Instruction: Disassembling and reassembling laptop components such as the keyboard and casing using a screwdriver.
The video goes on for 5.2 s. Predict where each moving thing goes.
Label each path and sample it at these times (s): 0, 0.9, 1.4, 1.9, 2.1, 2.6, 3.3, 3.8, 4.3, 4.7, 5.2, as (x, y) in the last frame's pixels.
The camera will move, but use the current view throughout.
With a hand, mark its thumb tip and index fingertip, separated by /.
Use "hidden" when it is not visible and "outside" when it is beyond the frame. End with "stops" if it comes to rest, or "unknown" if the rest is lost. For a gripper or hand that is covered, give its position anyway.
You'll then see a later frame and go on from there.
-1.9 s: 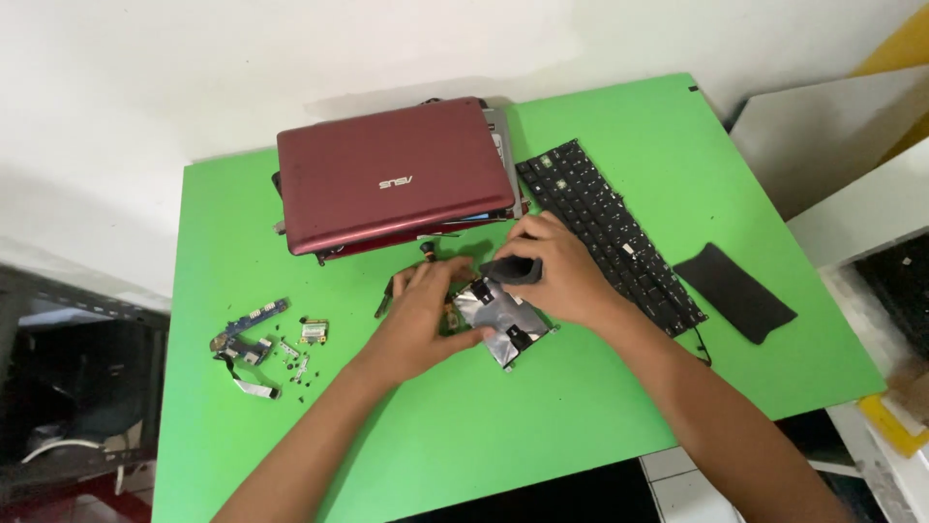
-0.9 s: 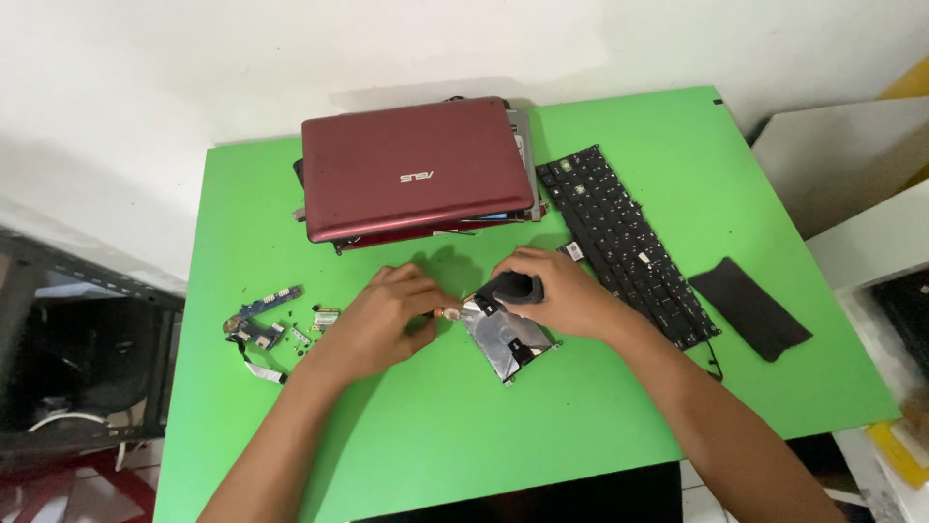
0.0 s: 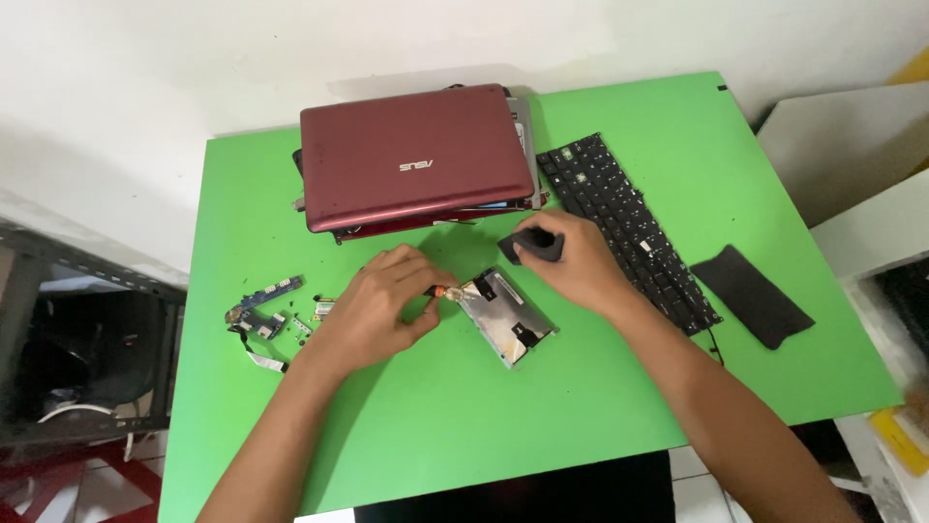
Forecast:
hard drive in silver caddy: (507, 317) (495, 300) (490, 311) (490, 311) (490, 311) (490, 311) (488, 299) (454, 265) (448, 264) stops
orange and black screwdriver: (430, 292) (429, 267) (432, 269) (460, 295) (466, 291) (471, 296) (529, 213) (506, 230) (494, 243) (489, 251) (489, 249)
black flexible sheet: (531, 245) (533, 258) (546, 259) (547, 280) (549, 305) (565, 318) stops
left hand: (434, 303)/(452, 295) (438, 281)/(442, 261) (436, 282)/(447, 258) (464, 294)/(445, 257) (462, 290)/(428, 268) (473, 299)/(433, 287) (499, 343)/(506, 311) (434, 270)/(438, 253) (433, 268)/(435, 252) stops
right hand: (519, 255)/(514, 233) (511, 261)/(528, 234) (520, 253)/(554, 218) (523, 233)/(530, 235) (534, 300)/(524, 286) (546, 254)/(524, 231) (538, 226)/(540, 233) (532, 249)/(526, 253) (520, 264)/(515, 266) (514, 269)/(508, 273) (516, 266)/(506, 268)

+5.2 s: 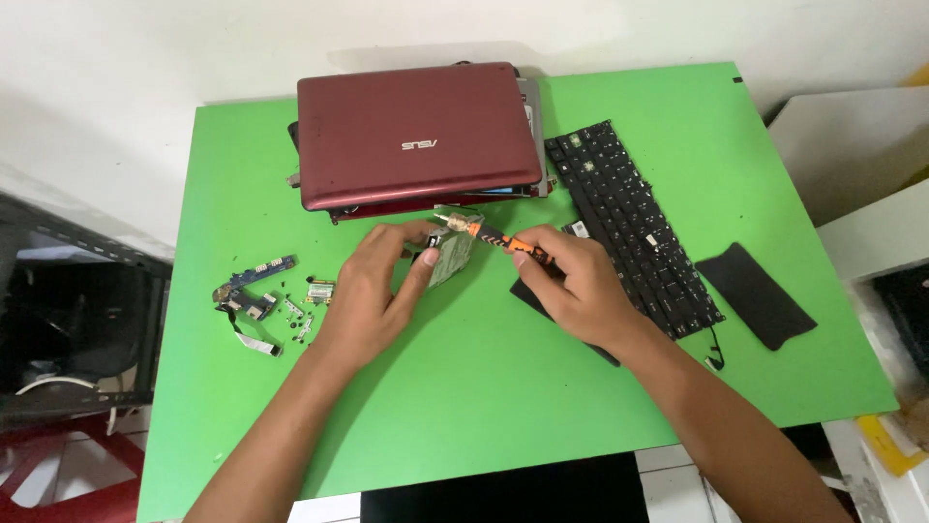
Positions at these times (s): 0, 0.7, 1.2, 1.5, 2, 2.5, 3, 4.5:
hard drive in silver caddy: (449, 253) (451, 251) (452, 252) (453, 251) (458, 240) (469, 224) (467, 227) (462, 232)
orange and black screwdriver: (493, 237) (499, 230) (498, 233) (500, 231) (511, 222) (524, 210) (523, 208) (515, 218)
left hand: (434, 255)/(435, 232) (395, 229)/(412, 213) (405, 235)/(424, 221) (406, 234)/(425, 221) (406, 236)/(423, 222) (466, 304)/(456, 300) (518, 357)/(499, 364) (499, 327)/(504, 335)
right hand: (521, 256)/(510, 257) (529, 251)/(518, 251) (527, 252)/(519, 253) (529, 249)/(519, 251) (539, 239)/(528, 248) (550, 229)/(543, 236) (551, 227)/(538, 234) (541, 239)/(533, 242)

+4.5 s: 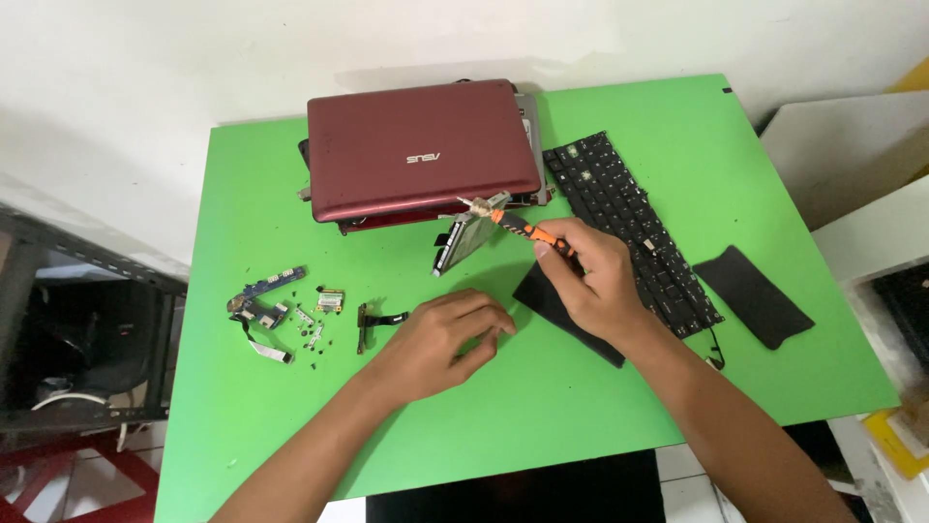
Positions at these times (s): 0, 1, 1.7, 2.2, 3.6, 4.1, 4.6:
hard drive in silver caddy: (466, 238) (475, 228) (461, 248) (452, 262) (457, 257) (454, 259) (470, 278)
orange and black screwdriver: (515, 224) (517, 217) (500, 242) (486, 257) (465, 279) (488, 263) (486, 267)
left hand: (502, 328)/(508, 336) (499, 330)/(503, 339) (494, 324)/(508, 285) (463, 282)/(441, 243) (453, 285)/(439, 248) (459, 288)/(434, 236) (460, 298)/(456, 265)
right hand: (541, 243)/(534, 246) (545, 236)/(531, 247) (524, 252)/(521, 271) (514, 262)/(505, 278) (485, 305)/(476, 301) (508, 272)/(488, 281) (507, 274)/(497, 289)

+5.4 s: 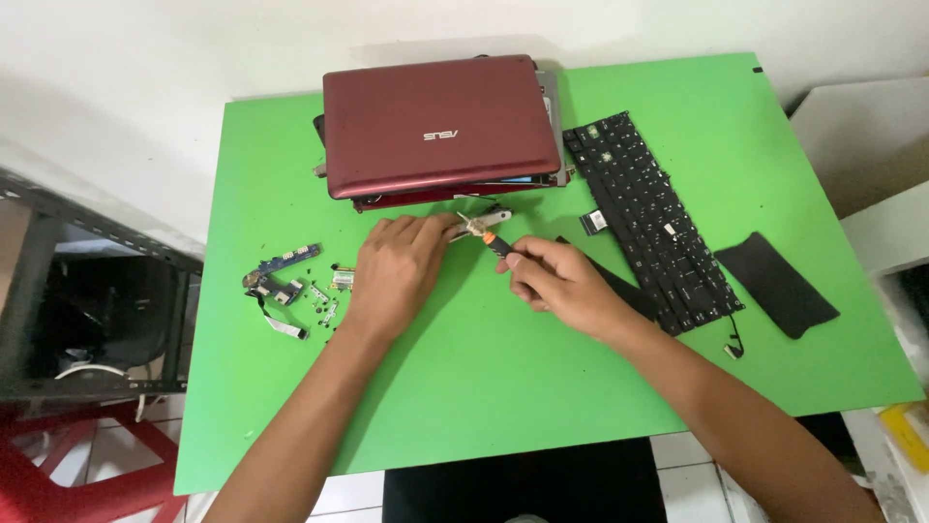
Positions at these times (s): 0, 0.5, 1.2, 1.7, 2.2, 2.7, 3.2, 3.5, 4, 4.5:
hard drive in silver caddy: (470, 227) (463, 226) (467, 230) (473, 226) (482, 219) (493, 210) (473, 237) (474, 233) (485, 220) (479, 258)
orange and black screwdriver: (498, 245) (496, 245) (495, 244) (506, 234) (516, 225) (527, 224) (510, 242) (508, 244) (512, 238) (517, 239)
left hand: (450, 232)/(452, 226) (446, 243)/(449, 225) (453, 249)/(453, 229) (472, 271)/(455, 216) (478, 292)/(456, 216) (390, 207)/(461, 221) (389, 203)/(478, 228) (385, 204)/(476, 228) (386, 204)/(479, 228) (395, 206)/(480, 234)
right hand: (511, 260)/(501, 273) (512, 258)/(500, 275) (510, 258)/(499, 275) (526, 248)/(505, 264) (537, 240)/(513, 253) (548, 239)/(522, 252) (531, 258)/(507, 270) (528, 260)/(506, 271) (533, 252)/(510, 266) (539, 254)/(513, 264)

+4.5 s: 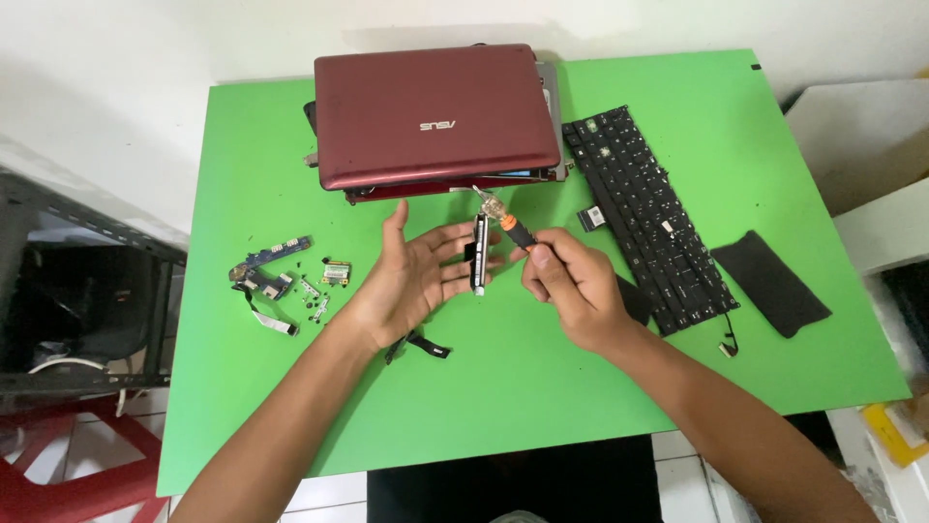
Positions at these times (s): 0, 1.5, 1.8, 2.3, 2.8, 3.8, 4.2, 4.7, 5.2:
hard drive in silver caddy: (479, 253) (475, 246) (457, 219) (469, 232) (491, 240) (508, 236) (508, 242) (507, 249) (452, 240)
orange and black screwdriver: (518, 234) (570, 197) (549, 198) (541, 217) (533, 226) (546, 219) (586, 192) (570, 181) (568, 176)
left hand: (394, 199)/(479, 229) (443, 233)/(455, 212) (425, 219)/(429, 195) (441, 224)/(448, 206) (473, 252)/(470, 206) (468, 253)/(460, 208) (457, 241)/(449, 203) (471, 265)/(446, 203) (406, 233)/(409, 191)
right hand: (540, 250)/(514, 260) (587, 214)/(557, 222) (568, 211)/(550, 224) (561, 233)/(540, 238) (552, 240)/(535, 241) (565, 229)/(548, 241) (602, 209)/(576, 231) (590, 191)/(572, 221) (589, 190)/(569, 213)

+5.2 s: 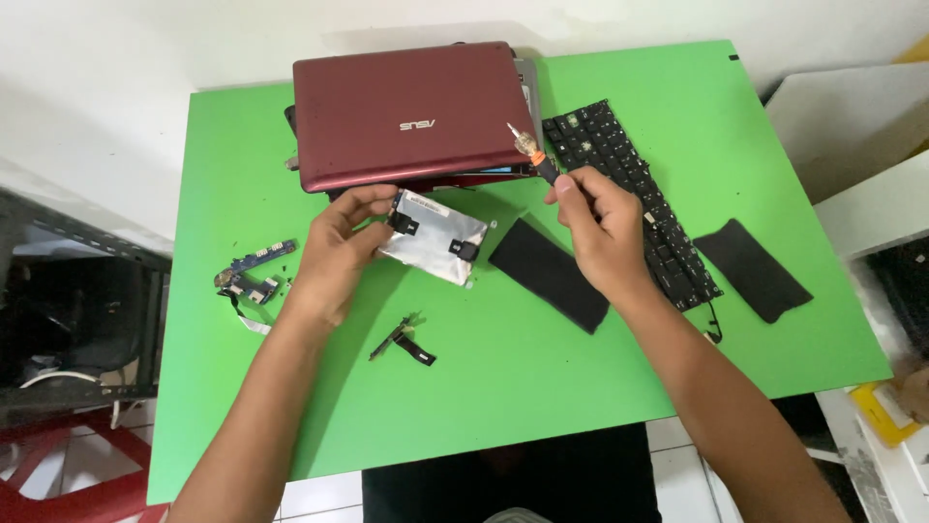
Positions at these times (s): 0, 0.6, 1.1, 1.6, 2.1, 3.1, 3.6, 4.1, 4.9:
hard drive in silver caddy: (434, 237) (443, 254) (453, 262) (457, 263) (456, 265) stops
orange and black screwdriver: (546, 169) (499, 235) (522, 223) (520, 227) (511, 238) (511, 238) (499, 250) (504, 247) (521, 234)
left hand: (388, 231)/(389, 189) (406, 244)/(419, 208) (449, 284)/(448, 223) (464, 305)/(465, 254) (454, 305)/(463, 261) (454, 306)/(462, 265) (456, 308)/(462, 260) (455, 307)/(463, 257) (445, 307)/(458, 266)
right hand: (567, 182)/(549, 205) (511, 240)/(500, 228) (527, 214)/(514, 211) (522, 223)/(512, 225) (504, 227)/(496, 234) (511, 226)/(500, 233) (485, 255)/(487, 245) (495, 252)/(492, 225) (514, 228)/(519, 201)

